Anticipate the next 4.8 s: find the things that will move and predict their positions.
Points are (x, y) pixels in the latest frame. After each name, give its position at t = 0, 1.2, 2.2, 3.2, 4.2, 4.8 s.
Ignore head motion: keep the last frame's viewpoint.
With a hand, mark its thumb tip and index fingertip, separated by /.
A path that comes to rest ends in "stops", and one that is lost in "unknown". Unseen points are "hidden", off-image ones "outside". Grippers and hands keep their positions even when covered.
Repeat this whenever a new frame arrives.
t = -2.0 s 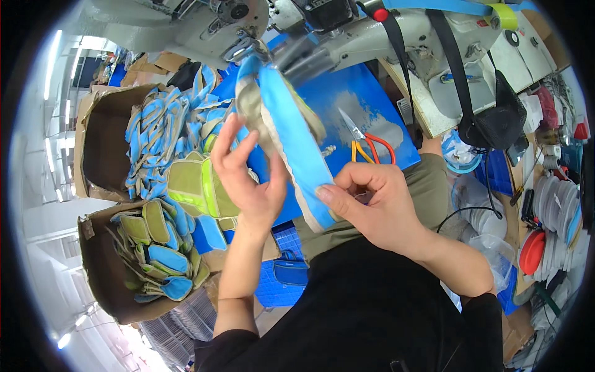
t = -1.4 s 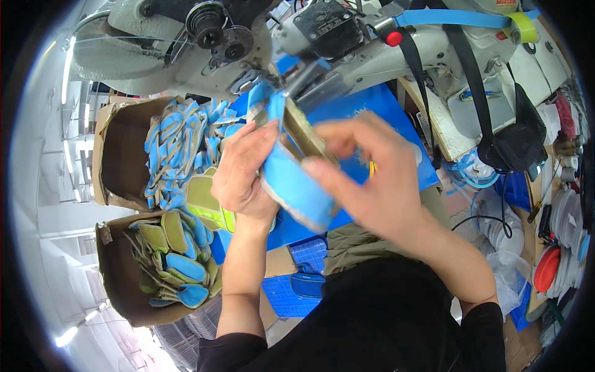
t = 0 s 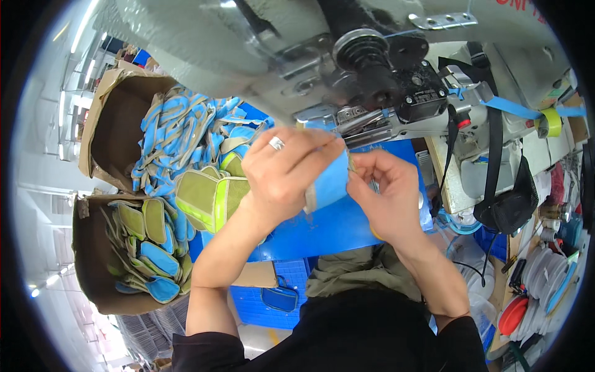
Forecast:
blue and khaki fabric pouch: (327, 169) (316, 186) (328, 160) (309, 165) (321, 168) (324, 178)
left hand: (327, 166)/(335, 144) (321, 172)/(325, 154) (331, 179)/(338, 165) (319, 158)/(309, 146) (324, 161)/(327, 148) (329, 173)/(333, 155)
right hand: (345, 176)/(344, 166) (318, 223)/(333, 231) (335, 170)/(341, 161) (321, 160)/(336, 155) (336, 164)/(340, 147) (337, 173)/(333, 163)

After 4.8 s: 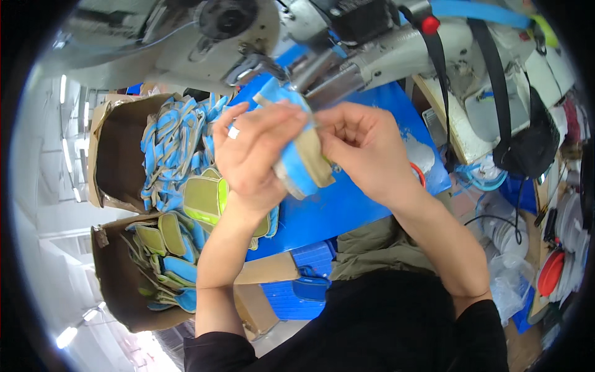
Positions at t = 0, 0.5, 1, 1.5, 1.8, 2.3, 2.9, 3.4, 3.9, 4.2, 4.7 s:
blue and khaki fabric pouch: (299, 147) (294, 154) (301, 158) (304, 150) (289, 144) (273, 141) (292, 142) (295, 141) (300, 142) (290, 137) (285, 138)
left hand: (305, 140)/(300, 118) (308, 152)/(300, 122) (311, 163)/(305, 123) (308, 147)/(300, 105) (310, 145)/(289, 112) (270, 119)/(281, 108) (302, 138)/(293, 113) (310, 141)/(291, 128) (296, 135)/(297, 117) (240, 139)/(250, 118) (260, 107)/(276, 99)
right hand: (314, 138)/(307, 128) (316, 157)/(309, 132) (319, 147)/(313, 127) (313, 121)/(304, 105) (310, 128)/(304, 108) (306, 129)/(302, 110) (309, 125)/(299, 106) (306, 130)/(311, 113) (308, 120)/(309, 107) (302, 110)/(302, 100) (303, 126)/(312, 110)

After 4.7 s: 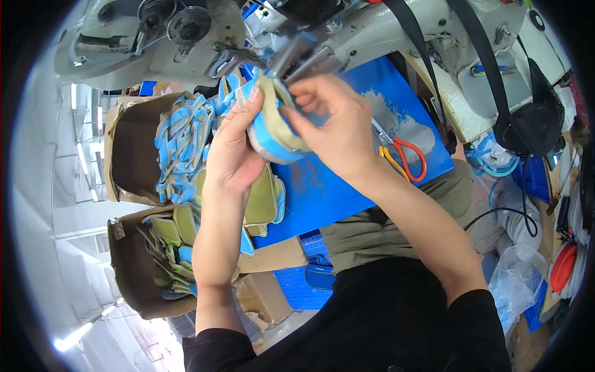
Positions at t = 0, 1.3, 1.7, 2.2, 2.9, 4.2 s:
blue and khaki fabric pouch: (275, 121) (298, 123) (295, 132) (287, 123) (291, 129) (280, 108)
left hand: (251, 94)/(265, 87) (291, 88)/(270, 70) (294, 89)/(269, 66) (296, 136)/(299, 123) (299, 118)/(308, 115) (284, 98)/(292, 90)
right hand: (291, 109)/(297, 93) (318, 127)/(312, 111) (333, 158)/(322, 144) (325, 145)/(320, 130) (332, 155)/(325, 145) (312, 120)/(306, 108)

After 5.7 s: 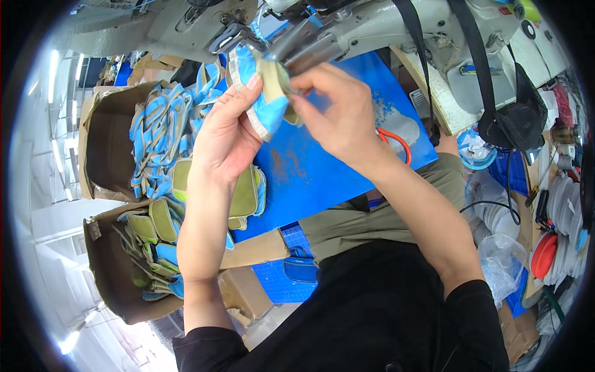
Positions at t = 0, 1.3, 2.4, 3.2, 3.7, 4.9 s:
blue and khaki fabric pouch: (262, 91) (274, 93) (277, 91) (270, 97) (275, 92) (273, 103)
left hand: (250, 82)/(268, 74) (273, 76)/(273, 64) (288, 89)/(281, 69) (259, 86)/(270, 79) (284, 83)/(280, 73) (263, 92)/(280, 87)
right hand: (295, 100)/(296, 90) (290, 100)/(288, 78) (300, 105)/(298, 86) (295, 106)/(291, 90) (303, 112)/(294, 95) (305, 112)/(299, 84)

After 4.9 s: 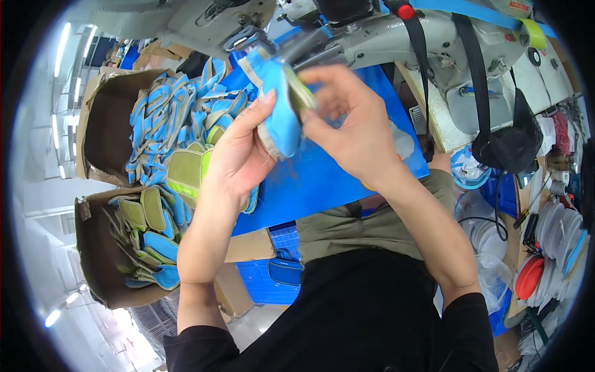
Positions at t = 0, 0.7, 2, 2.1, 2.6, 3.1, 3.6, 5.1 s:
blue and khaki fabric pouch: (277, 104) (280, 98) (277, 102) (276, 103) (283, 97) (273, 90) (274, 98) (272, 99)
left hand: (269, 92)/(285, 90) (265, 101)/(288, 93) (272, 94)/(288, 90) (274, 95)/(289, 92) (297, 90)/(299, 89) (282, 75)/(287, 74) (259, 84)/(270, 76) (269, 81)/(271, 71)
right hand: (306, 116)/(304, 89) (288, 80)/(293, 94) (306, 116)/(302, 102) (305, 116)/(304, 104) (310, 118)/(313, 107) (299, 94)/(301, 82) (301, 96)/(300, 87) (293, 97)/(297, 92)

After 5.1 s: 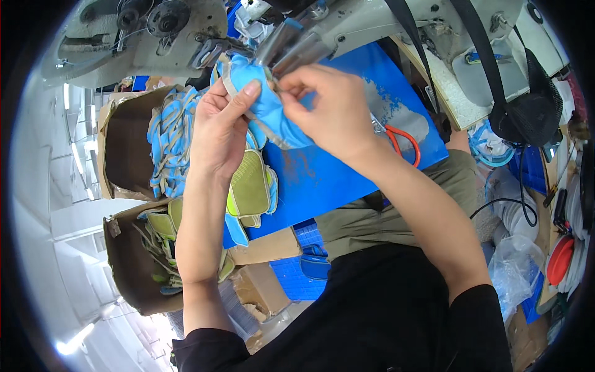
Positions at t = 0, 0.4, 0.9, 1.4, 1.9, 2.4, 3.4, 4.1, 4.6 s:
blue and khaki fabric pouch: (262, 102) (263, 100) (263, 96) (271, 85) (279, 99) (276, 105) (287, 112) (282, 113) (284, 118)
left hand: (254, 86)/(256, 76) (264, 87)/(261, 78) (271, 84)/(260, 74) (278, 85)/(264, 72) (276, 74)/(263, 61) (250, 78)/(251, 64) (247, 76)/(249, 64) (254, 90)/(252, 75) (241, 65)/(247, 63)
right hand: (284, 96)/(287, 91) (289, 98)/(288, 90) (290, 106)/(292, 94) (297, 106)/(300, 96) (297, 107)/(296, 93) (290, 112)/(281, 87) (303, 94)/(300, 74) (279, 98)/(287, 87) (281, 101)/(278, 96)

